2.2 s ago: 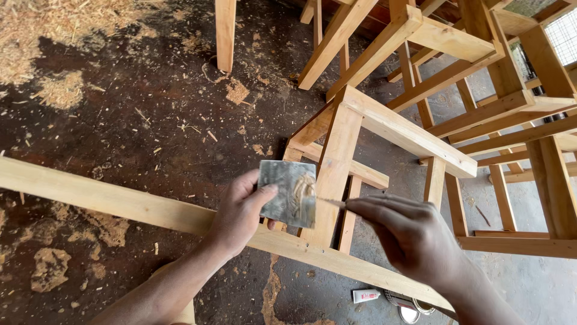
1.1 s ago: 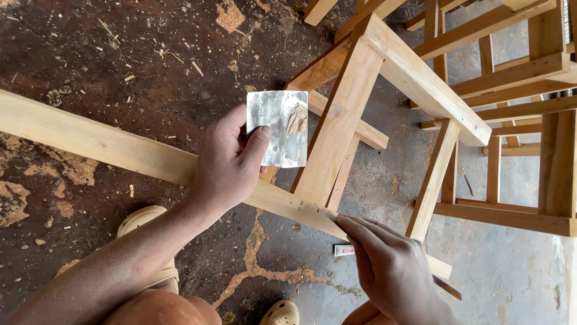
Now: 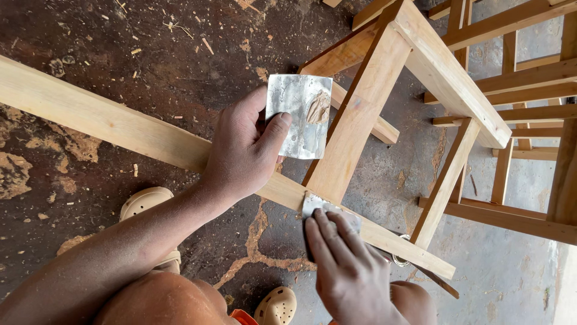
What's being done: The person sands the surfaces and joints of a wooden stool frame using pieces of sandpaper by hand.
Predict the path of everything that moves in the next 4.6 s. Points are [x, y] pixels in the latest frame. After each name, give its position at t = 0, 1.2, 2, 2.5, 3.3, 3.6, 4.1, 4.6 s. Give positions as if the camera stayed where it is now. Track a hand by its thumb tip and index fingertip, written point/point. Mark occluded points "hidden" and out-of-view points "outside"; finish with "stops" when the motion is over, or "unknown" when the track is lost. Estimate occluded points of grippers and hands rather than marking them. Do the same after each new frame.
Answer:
metal plate with wood filler: [299, 116] [334, 148] [337, 179] [342, 161] [359, 198] [373, 197] [434, 209] [414, 188]
flat metal scraper: [328, 226] [413, 197] [380, 212] [460, 254] [422, 258] [426, 255] [476, 249] [515, 218]
left hand: [287, 116]/[288, 120] [315, 142]/[322, 124] [324, 168]/[342, 134] [333, 152]/[344, 142] [350, 193]/[360, 182] [368, 190]/[374, 182] [425, 200]/[427, 189] [409, 180]/[415, 166]
right hand: [323, 236]/[311, 223] [432, 203]/[429, 186] [412, 237]/[392, 223] [457, 274]/[457, 254] [430, 288]/[424, 263] [430, 286]/[426, 263] [487, 276]/[499, 259] [513, 225]/[507, 211]

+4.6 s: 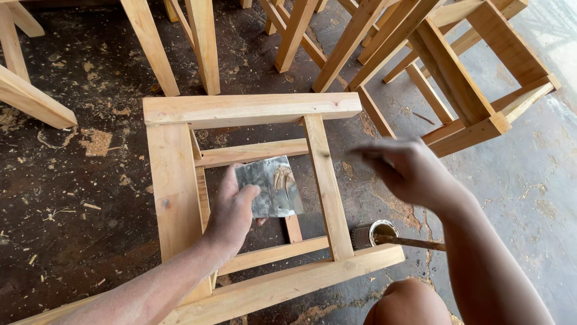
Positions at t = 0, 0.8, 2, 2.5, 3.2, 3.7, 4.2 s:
wooden chair frame: [185, 208] [185, 208] [185, 208] [185, 208] [185, 208] [205, 237] [148, 227]
metal plate with wood filler: [270, 188] [261, 194] outside hidden outside outside outside
flat metal scraper: [359, 153] [327, 100] [247, 227] [261, 235] [263, 198] [270, 186] [268, 182]
left hand: [256, 188]/[258, 169] [246, 194]/[251, 181] outside unknown
right hand: [362, 161]/[349, 151] [338, 101]/[327, 98] [257, 229]/[252, 215] [270, 223]/[265, 215] [262, 190]/[259, 190] [281, 182]/[281, 184] [288, 190]/[281, 191]

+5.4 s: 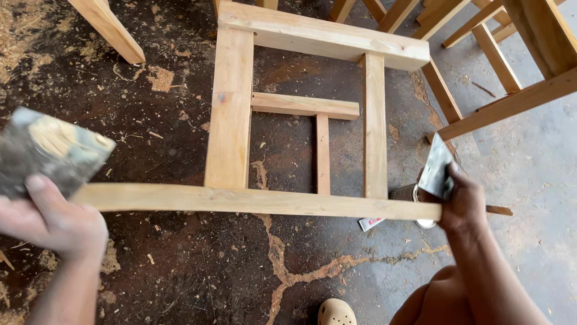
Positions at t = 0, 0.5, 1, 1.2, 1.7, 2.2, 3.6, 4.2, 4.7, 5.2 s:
wooden chair frame: [236, 122] [185, 99] [138, 141] [144, 176] stops
metal plate with wood filler: [52, 155] outside outside outside [202, 281] [198, 278] [194, 293] [201, 279] [196, 283] [201, 285]
flat metal scraper: [437, 169] [319, 250] outside outside [219, 274] hidden hidden [206, 270] [201, 270] [195, 283]
left hand: [43, 177]/[33, 165] outside unknown
right hand: [452, 166]/[437, 163] [337, 241]/[324, 233] outside/[129, 322] outside [217, 276]/[205, 277] [233, 257]/[230, 262] [230, 228]/[225, 229] [205, 274]/[204, 272] [203, 274]/[200, 271] [210, 275]/[189, 285]

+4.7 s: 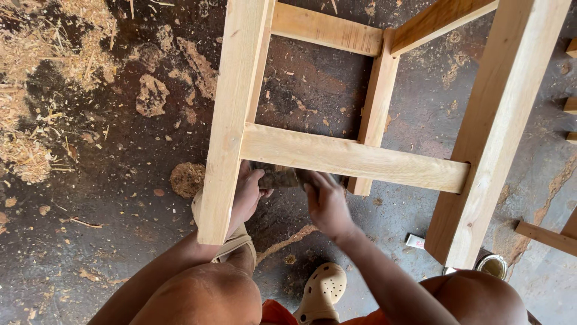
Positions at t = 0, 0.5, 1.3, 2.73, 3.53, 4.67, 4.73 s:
metal plate with wood filler: [275, 176] [276, 180] [255, 172] [218, 160] [216, 164] [255, 173] [264, 175]
flat metal scraper: [307, 179] [298, 185] [282, 156] hidden hidden [313, 196] [333, 201]
left hand: [259, 172]/[257, 164] [258, 169]/[251, 157] [239, 165]/[240, 161] [218, 165]/[214, 160] [215, 167]/[213, 159] [243, 168]/[244, 166] [250, 172]/[250, 164]
right hand: [308, 184]/[303, 177] [313, 191]/[292, 183] [299, 150]/[293, 143] [306, 125]/[290, 118] [273, 124]/[264, 111] [318, 200]/[314, 189] [336, 200]/[332, 192]

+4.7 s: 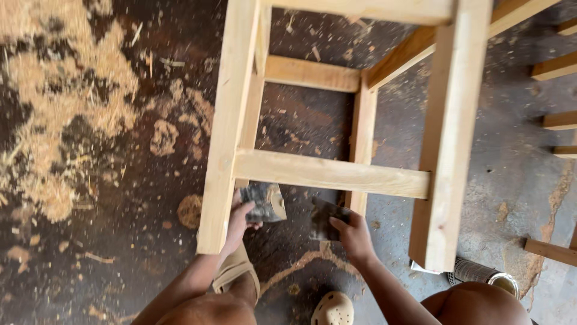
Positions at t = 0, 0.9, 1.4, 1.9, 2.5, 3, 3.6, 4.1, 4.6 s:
wooden chair frame: [329, 77] [329, 77] [329, 77] [338, 64] [351, 50] [357, 57] [347, 67] [289, 57] [258, 53]
metal plate with wood filler: [263, 203] [318, 238] [315, 247] stops
flat metal scraper: [328, 220] [395, 264] [391, 261] stops
left hand: [250, 202]/[251, 194] [304, 232]/[308, 229] [410, 296]/[421, 263] [388, 213]/[389, 193] [356, 193]/[354, 195] [300, 177]/[296, 162] [267, 133]/[213, 68] [135, 165]/[89, 99] [69, 76]/outside
right hand: [332, 221]/[328, 215] [400, 242]/[394, 247] [399, 233]/[407, 227] [388, 227]/[404, 214] [536, 194]/outside [470, 200]/[533, 169] [485, 204]/[449, 186] [380, 299]/[368, 211] [300, 232]/[285, 206]

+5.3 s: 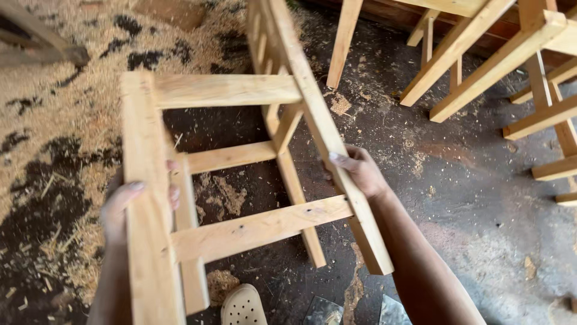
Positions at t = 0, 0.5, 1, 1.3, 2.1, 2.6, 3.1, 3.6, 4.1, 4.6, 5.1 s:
metal plate with wood filler: [324, 313] [324, 313] [324, 313] [311, 313] [274, 306] [266, 262] [253, 185] [241, 167] [240, 165] [242, 164] [245, 167]
flat metal scraper: [394, 312] [394, 312] [394, 312] [378, 312] outside [265, 306] [237, 247] [251, 214] [252, 206] [245, 233] [234, 238]
left hand: [145, 184]/[160, 153] [168, 174]/[187, 147] [248, 285]/[245, 264] [295, 316]/[311, 291] [267, 310]/[269, 306] [262, 245]/[271, 247] [246, 182]/[256, 184] [233, 158]/[241, 157] [234, 156]/[239, 160] stops
right hand: [330, 156]/[324, 153] [351, 152]/[349, 146] [395, 259]/[394, 258] outside/[396, 299] outside/[396, 303] [334, 321]/[306, 291] [286, 265]/[267, 255] [292, 251]/[268, 220] [293, 244]/[271, 210] [273, 265]/[255, 241] [275, 264]/[258, 238]

